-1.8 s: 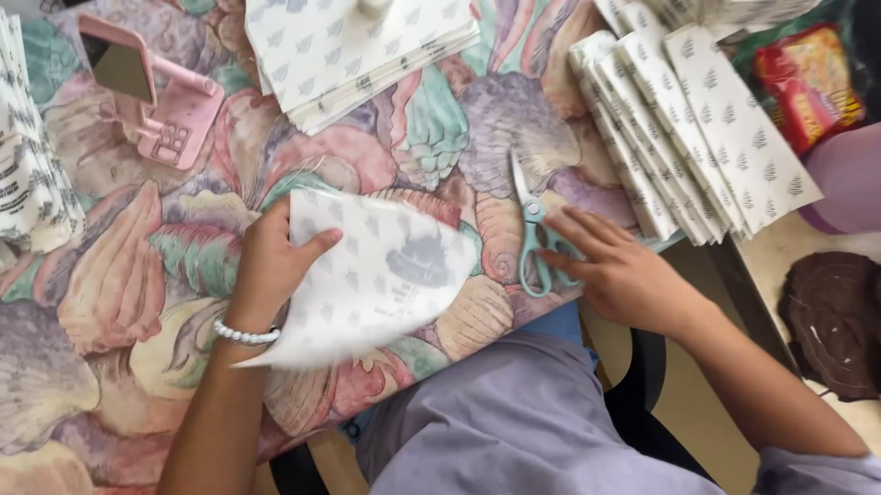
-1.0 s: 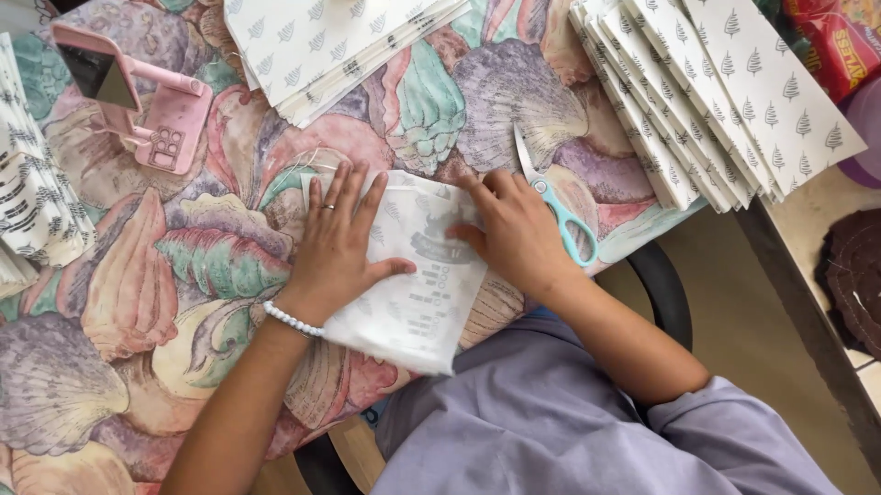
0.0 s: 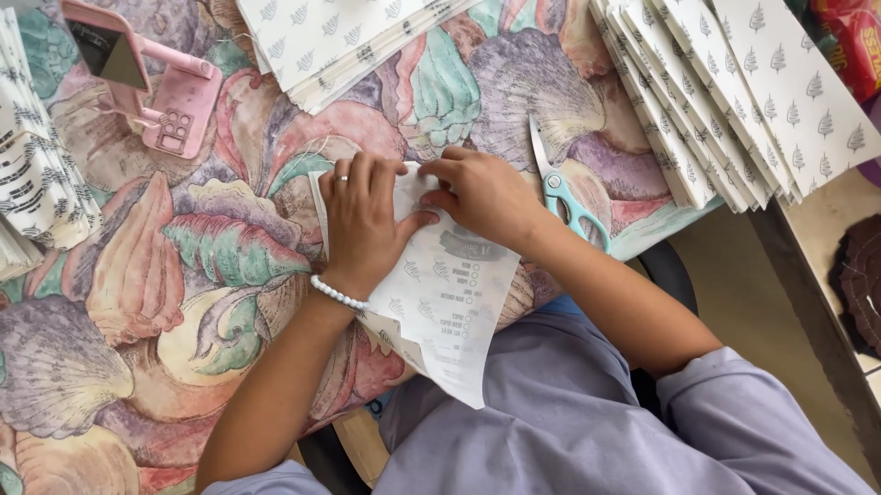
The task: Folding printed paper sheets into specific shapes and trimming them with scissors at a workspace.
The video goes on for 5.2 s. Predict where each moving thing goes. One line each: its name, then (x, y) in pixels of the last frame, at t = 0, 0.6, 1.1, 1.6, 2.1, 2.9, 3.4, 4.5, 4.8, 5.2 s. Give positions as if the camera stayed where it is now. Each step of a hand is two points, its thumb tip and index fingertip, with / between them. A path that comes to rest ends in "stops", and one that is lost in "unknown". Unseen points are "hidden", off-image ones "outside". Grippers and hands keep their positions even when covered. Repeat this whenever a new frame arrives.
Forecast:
white printed paper sheet: (427, 282) (420, 290) (421, 284) (425, 285) (424, 271) (441, 214) (427, 165) (393, 140) (389, 139) (394, 178)
left hand: (437, 220)/(402, 173) (420, 245)/(414, 206) (413, 244)/(436, 212) (414, 248)/(436, 205) (398, 223)/(387, 170) (320, 222)/(158, 160) (357, 207)/(349, 73) (317, 201)/(289, 174) (201, 276)/(119, 270) (353, 221)/(348, 218)
right hand: (428, 197)/(424, 178) (415, 172)/(417, 172) (440, 190)/(414, 150) (467, 175)/(452, 144) (474, 219)/(472, 168) (490, 198)/(498, 184) (461, 192)/(483, 161) (449, 182)/(476, 118) (461, 178)/(460, 137) (536, 184)/(449, 108)

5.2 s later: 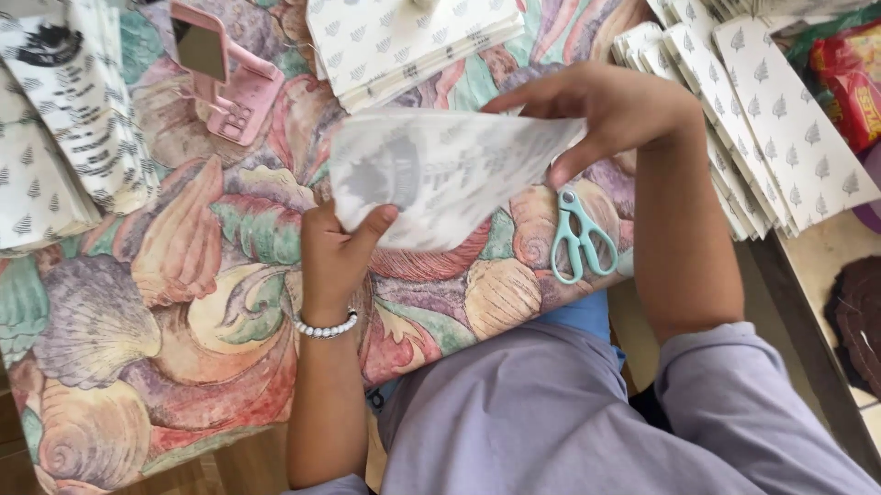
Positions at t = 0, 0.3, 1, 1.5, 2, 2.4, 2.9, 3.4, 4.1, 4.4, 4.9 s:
white printed paper sheet: (434, 172) (419, 164) (439, 194) (436, 182) (431, 183) (428, 180) (400, 155) (381, 200) (410, 218) (408, 202) (444, 237)
left hand: (392, 208)/(385, 207) (364, 209)/(350, 195) (334, 219)/(332, 203) (327, 226)/(323, 215) (316, 226)/(314, 212) (315, 219)/(311, 211) (318, 216)/(317, 209) (310, 234)/(311, 227) (339, 278)/(304, 234) (351, 290)/(347, 219) (408, 224)/(404, 222)
right hand: (559, 186)/(488, 116) (485, 177)/(510, 104) (509, 180)/(548, 121) (511, 176)/(532, 135) (510, 174)/(534, 126) (524, 159)/(541, 120) (472, 158)/(562, 43) (418, 164)/(427, 157) (495, 189)/(496, 171) (511, 162)/(512, 166) (528, 193)/(528, 195)

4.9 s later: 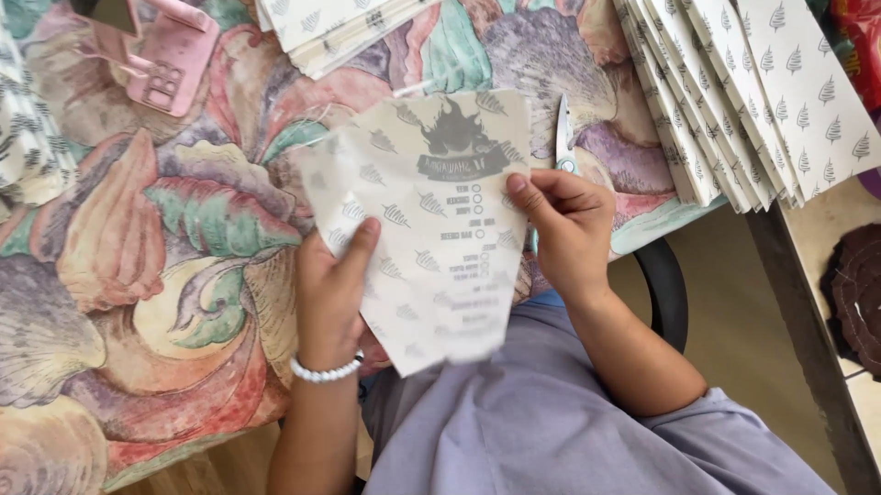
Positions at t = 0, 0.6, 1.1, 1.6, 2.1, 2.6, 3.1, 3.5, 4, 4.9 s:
white printed paper sheet: (420, 227) (417, 264) (413, 297) (423, 301) (426, 303) stops
teal-handled scissors: (566, 158) (562, 189) (635, 243) (597, 303) (588, 303) stops
left hand: (377, 214)/(374, 210) (404, 221)/(397, 230) (393, 240)/(393, 237) (407, 254)/(408, 257) (410, 256)/(408, 261) stops
right hand: (514, 174)/(513, 176) (565, 248)/(584, 203) (646, 317)/(633, 227) (641, 358)/(587, 294) (614, 348)/(574, 292) (604, 342)/(574, 291) (601, 341)/(575, 289) (599, 340)/(575, 289) (600, 339)/(577, 291) (610, 344)/(581, 291)

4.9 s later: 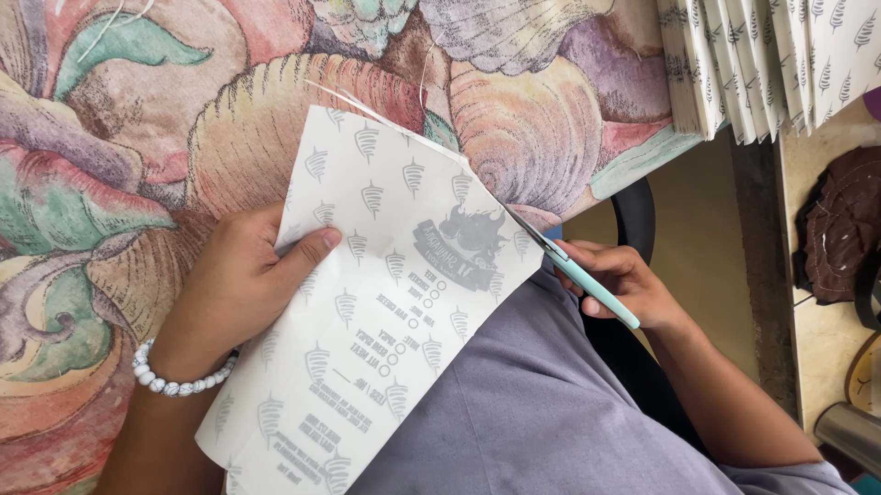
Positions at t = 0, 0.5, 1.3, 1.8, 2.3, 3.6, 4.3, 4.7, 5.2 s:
white printed paper sheet: (369, 292) (369, 294) (369, 297) (369, 299) (370, 299) (379, 310) (380, 316) (379, 313) (373, 318)
teal-handled scissors: (562, 258) (555, 262) (550, 260) (550, 260) (550, 261) (552, 263) (546, 258) (565, 217) (535, 90)
left hand: (334, 234)/(338, 228) (338, 238)/(339, 239) (338, 239)/(333, 249) (338, 240)/(334, 247) (338, 242)/(326, 259) (346, 248)/(344, 252) (348, 252)/(360, 242) (348, 251)/(349, 251) (338, 248)/(334, 259)
right hand: (585, 311)/(552, 247) (569, 305)/(539, 244) (562, 301)/(538, 243) (557, 299)/(536, 242) (557, 298)/(537, 243) (550, 300)/(535, 240) (544, 295)/(531, 239) (561, 266)/(568, 206) (499, 209)/(482, 130)

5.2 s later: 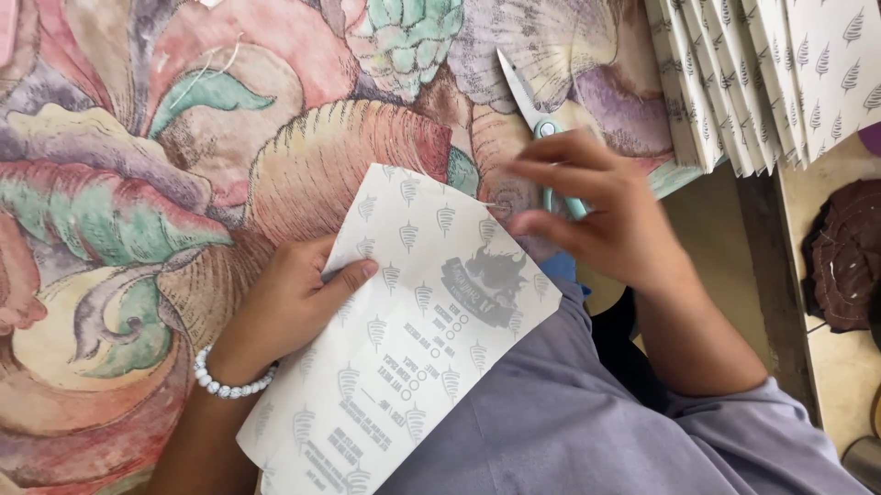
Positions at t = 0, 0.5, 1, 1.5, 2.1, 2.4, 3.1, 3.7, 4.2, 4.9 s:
white printed paper sheet: (402, 330) (406, 331) (401, 325) (403, 332) (330, 210) (246, 187) (360, 200) (321, 154) (351, 169) (350, 154)
teal-handled scissors: (545, 131) (545, 131) (545, 131) (545, 131) (548, 133) (527, 11) outside stops
left hand: (374, 266)/(369, 276) (366, 266)/(367, 276) (371, 267)/(366, 285) (380, 276)/(369, 292) (261, 214)/(271, 213) (199, 245)/(158, 201) outside/(39, 185) (184, 254)/(177, 214) (209, 273)/(232, 241) (194, 236)/(207, 216)
right hand: (518, 234)/(503, 166) (477, 198)/(482, 196) (523, 148)/(531, 152) (439, 174)/(440, 174) (524, 192)/(574, 99) (513, 0)/outside (496, 156)/(460, 97) (444, 134)/(471, 40) (485, 143)/(513, 70) (471, 134)/(502, 60)

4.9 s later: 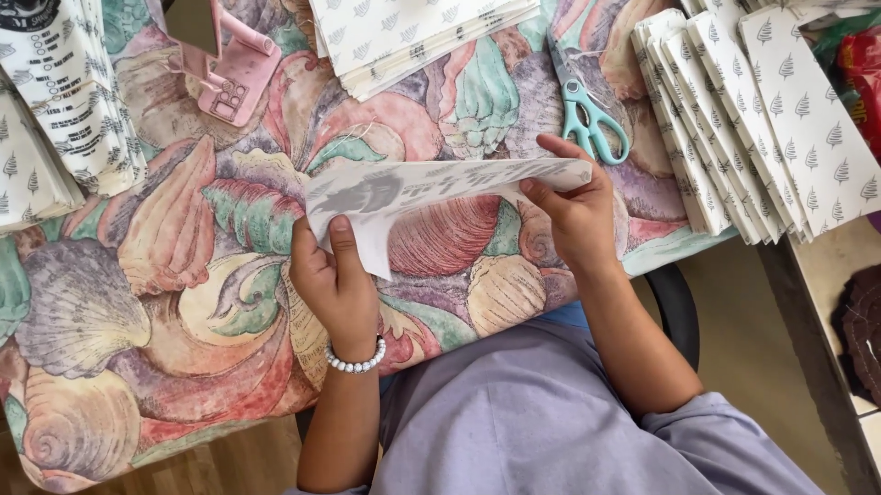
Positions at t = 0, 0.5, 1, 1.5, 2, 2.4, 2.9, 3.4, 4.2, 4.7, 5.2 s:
white printed paper sheet: (434, 186) (426, 188) (433, 174) (423, 168) (398, 187) (445, 246) (453, 221) (451, 227) (434, 248) (449, 245) (454, 239)
left hand: (333, 219)/(340, 211) (331, 228)/(337, 215) (326, 214)/(338, 204) (335, 220)/(337, 207) (335, 232)/(345, 221) (347, 199)/(335, 172) (364, 185)/(368, 187) (360, 183)/(362, 187) (318, 196)/(316, 203) (393, 219)/(396, 180) (391, 224)/(404, 179)
right hand: (517, 185)/(542, 139) (521, 182)/(534, 143) (521, 181)/(533, 135) (538, 150)/(586, 82) (446, 108)/(436, 117) (434, 174)/(434, 176) (434, 174)/(442, 176) (427, 176)/(430, 179) (431, 188)/(409, 184) (467, 161)/(453, 167) (503, 178)/(462, 175)

